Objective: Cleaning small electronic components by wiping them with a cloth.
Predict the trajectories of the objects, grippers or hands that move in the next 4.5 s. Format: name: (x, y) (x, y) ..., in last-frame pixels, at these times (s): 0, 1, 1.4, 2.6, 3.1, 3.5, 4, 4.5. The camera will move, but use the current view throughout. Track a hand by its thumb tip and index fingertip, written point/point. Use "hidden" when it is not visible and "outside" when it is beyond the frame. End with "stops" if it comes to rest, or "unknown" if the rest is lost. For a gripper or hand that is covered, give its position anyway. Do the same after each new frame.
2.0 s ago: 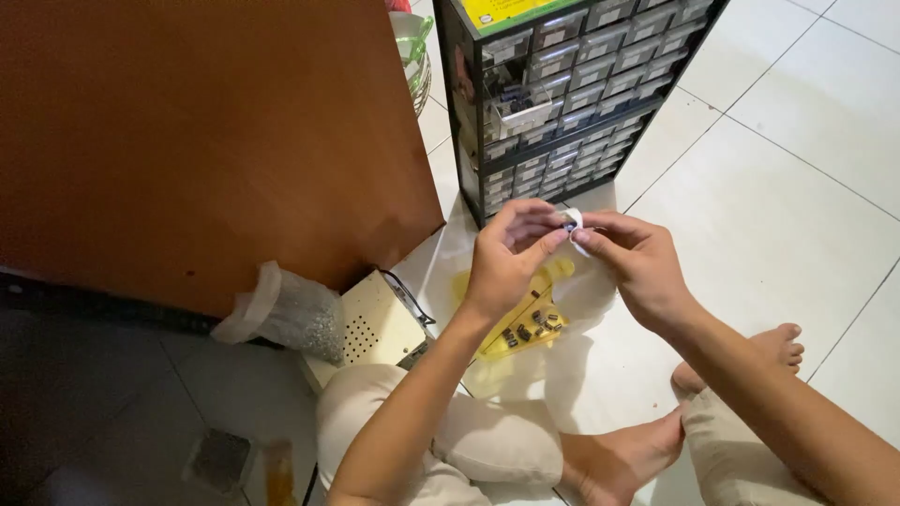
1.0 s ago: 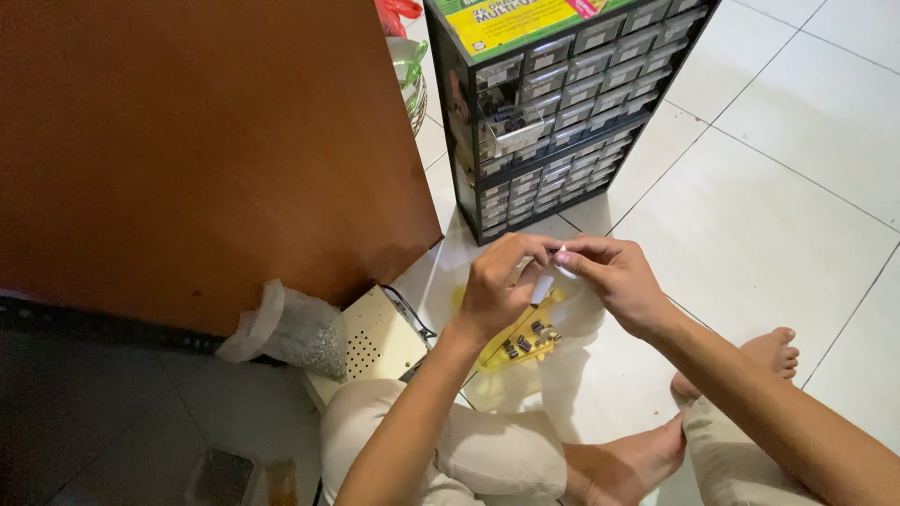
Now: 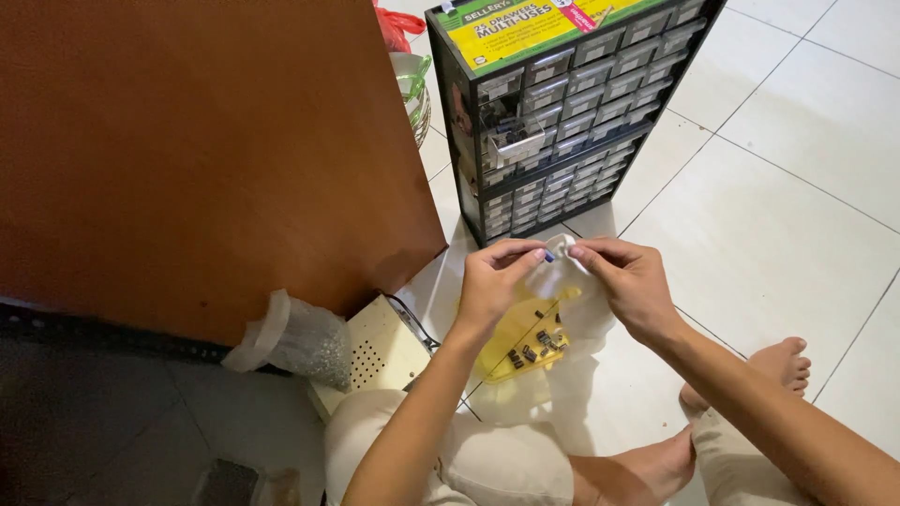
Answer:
white cloth: (565, 278) (568, 281) (576, 281) (563, 292) (581, 280) (579, 301) stops
small dark capacitor: (548, 256) (536, 247) (531, 244) hidden hidden hidden hidden hidden
left hand: (543, 257)/(545, 248) (556, 261)/(552, 253) (522, 245)/(522, 237) (551, 264)/(556, 256) (563, 277)/(548, 247) (556, 276)/(538, 257) (557, 276)/(532, 258) (547, 271)/(537, 263)
right hand: (572, 253)/(567, 248) (567, 264)/(562, 264) (577, 258)/(575, 256) (565, 269)/(556, 267) (577, 253)/(569, 252) (565, 284)/(559, 269) (564, 278)/(559, 267) (567, 280)/(554, 273)

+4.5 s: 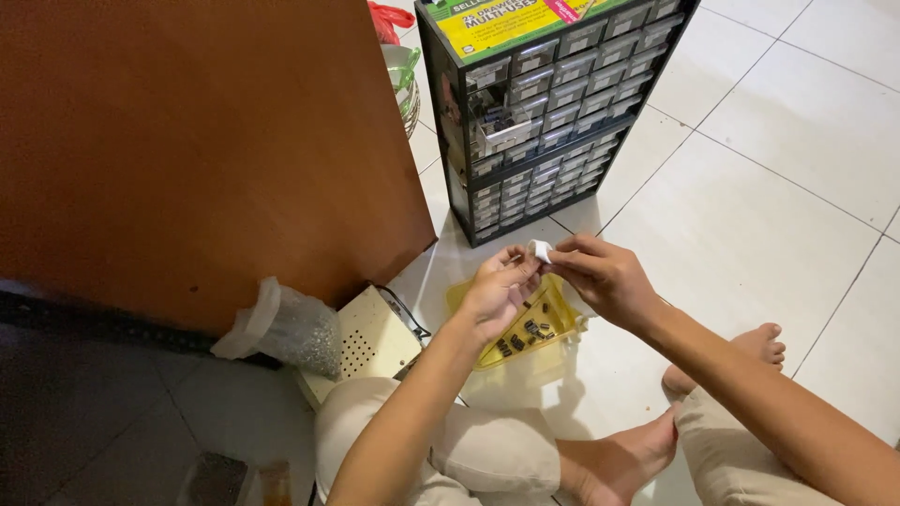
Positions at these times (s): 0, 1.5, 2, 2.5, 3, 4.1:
white cloth: (562, 281) (556, 295) (562, 299) (590, 279) (567, 300) (569, 295)
left hand: (535, 259)/(525, 251) (513, 232)/(519, 222) (490, 116)/(505, 94) (526, 327)/(522, 321) (514, 342)/(513, 329) (534, 303)/(535, 294)
right hand: (555, 266)/(542, 259) (557, 257)/(547, 255) (572, 259)/(557, 257) (602, 219)/(598, 218) (572, 252)/(566, 247) (579, 241)/(571, 238)

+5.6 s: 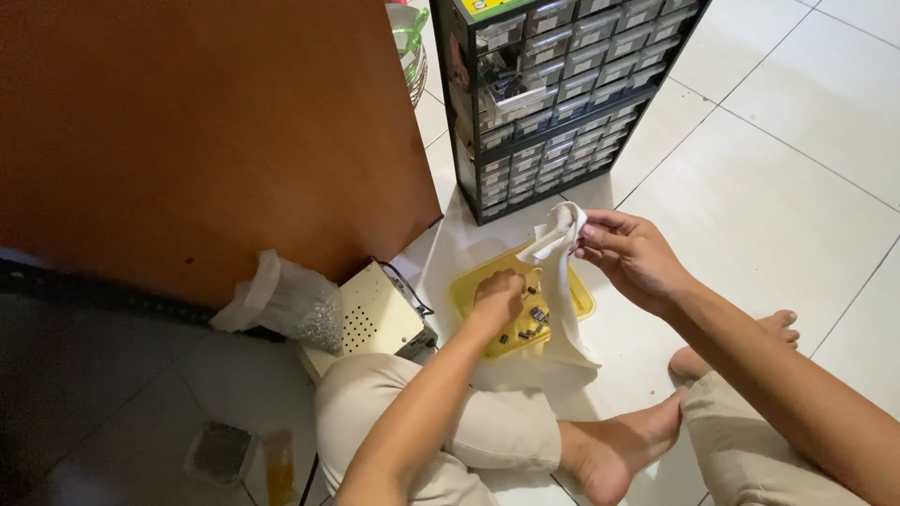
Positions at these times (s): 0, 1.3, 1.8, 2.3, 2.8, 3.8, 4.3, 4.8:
white cloth: (557, 274) (558, 292) (554, 295) (549, 290) (548, 290) (552, 289) (546, 291) (541, 294)
left hand: (516, 299)/(522, 292) (552, 238)/(553, 231) (548, 236)/(548, 231) (555, 243)/(550, 231) (553, 247)/(548, 233) stops
right hand: (586, 229)/(572, 213) (571, 228)/(561, 232) (553, 255)/(551, 237) (567, 233)/(555, 229) (562, 232)/(550, 222) (559, 241)/(559, 237) stops

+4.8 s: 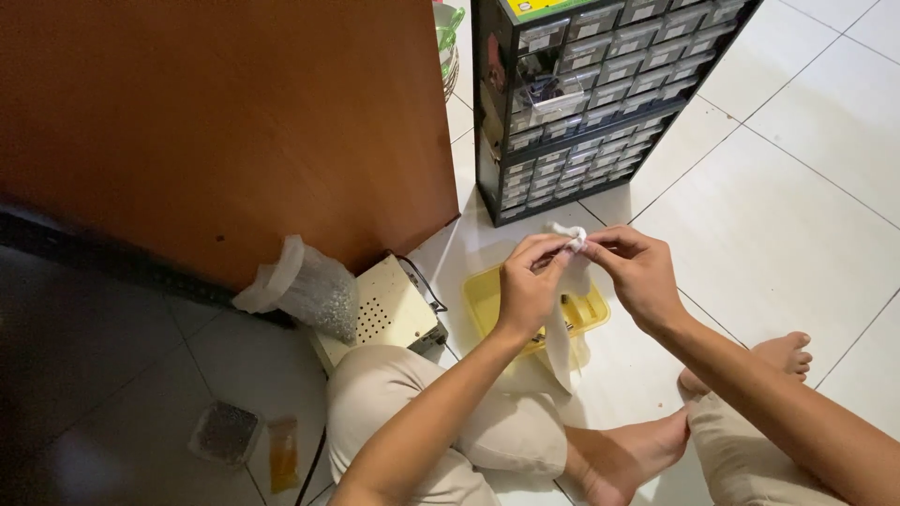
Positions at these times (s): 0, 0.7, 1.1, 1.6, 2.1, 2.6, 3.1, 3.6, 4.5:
white cloth: (560, 298) (558, 299) (565, 295) (572, 293) (575, 296) (577, 292) (574, 306) (589, 284) (576, 299)
left hand: (572, 254)/(572, 240) (567, 241)/(566, 234) (562, 234)/(560, 230) (565, 233)/(562, 229) (567, 235)/(571, 238) (577, 248)/(575, 243) (568, 269)/(553, 251) (565, 258)/(540, 259) (570, 259)/(539, 264)
right hand: (578, 249)/(578, 241) (580, 259)/(572, 242) (578, 261)/(573, 243) (574, 253)/(573, 238) (586, 248)/(577, 244) (582, 246)/(575, 235) (579, 261)/(574, 252) (623, 216)/(618, 216) (585, 253)/(576, 252)

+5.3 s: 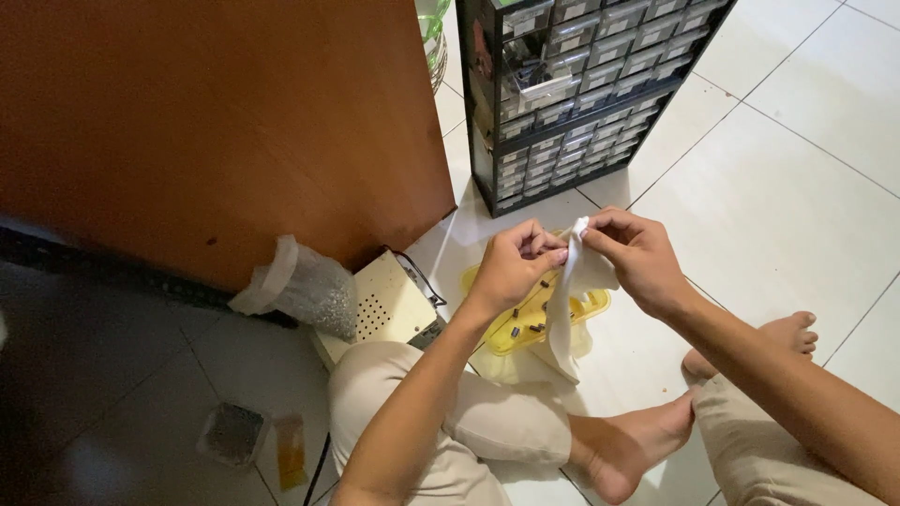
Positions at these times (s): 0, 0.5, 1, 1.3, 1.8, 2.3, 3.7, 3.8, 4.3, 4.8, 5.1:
white cloth: (568, 288) (595, 278) (593, 275) (593, 277) (586, 277) (588, 261) (557, 290) (558, 289) (556, 288) (556, 289) (573, 273)
left hand: (564, 254)/(533, 260) (521, 157)/(517, 161) (522, 66)/(526, 52) (528, 259)/(524, 253) (521, 288)/(522, 287) (573, 230)/(568, 217) (565, 240)/(567, 222) (567, 241)/(568, 216) (560, 229)/(567, 216) (545, 220)/(554, 206) (566, 238)/(562, 221)
right hand: (583, 238)/(577, 236) (603, 211)/(600, 214) (608, 218)/(600, 223) (608, 213)/(603, 208) (601, 217)/(595, 210) (611, 204)/(605, 193) (580, 243)/(577, 231) (581, 244)/(579, 232) (578, 244)/(576, 232) (572, 248)/(568, 233) (590, 225)/(586, 204)

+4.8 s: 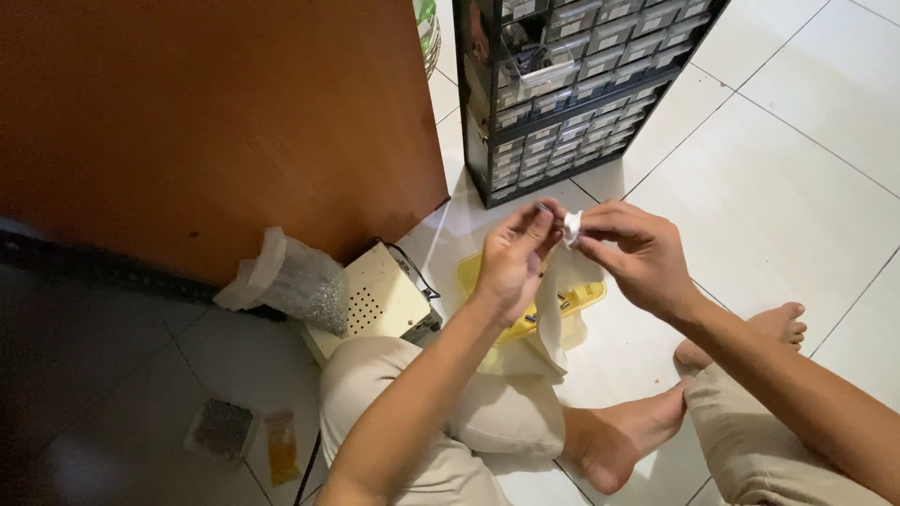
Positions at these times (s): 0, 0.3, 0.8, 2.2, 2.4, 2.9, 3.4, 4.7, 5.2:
white cloth: (557, 285) (574, 270) (566, 298) (572, 272) (567, 272) (563, 291) (552, 287) (563, 284) (561, 283)
small dark capacitor: (566, 220) (567, 220) hidden (549, 236) (549, 226) (560, 239) (560, 228) hidden hidden
left hand: (545, 215)/(555, 201) (567, 233)/(563, 216) (575, 250)/(576, 242) (541, 247)/(522, 229) (545, 238)/(532, 216) (555, 252)/(548, 243) (560, 239)/(538, 220) (570, 251)/(566, 228) (561, 239)/(562, 227)
right hand: (574, 244)/(569, 228) (592, 220)/(588, 198) (585, 232)/(577, 244) (600, 210)/(587, 206) (593, 215)/(579, 209) (572, 245)/(560, 239) (575, 236)/(565, 225) stops

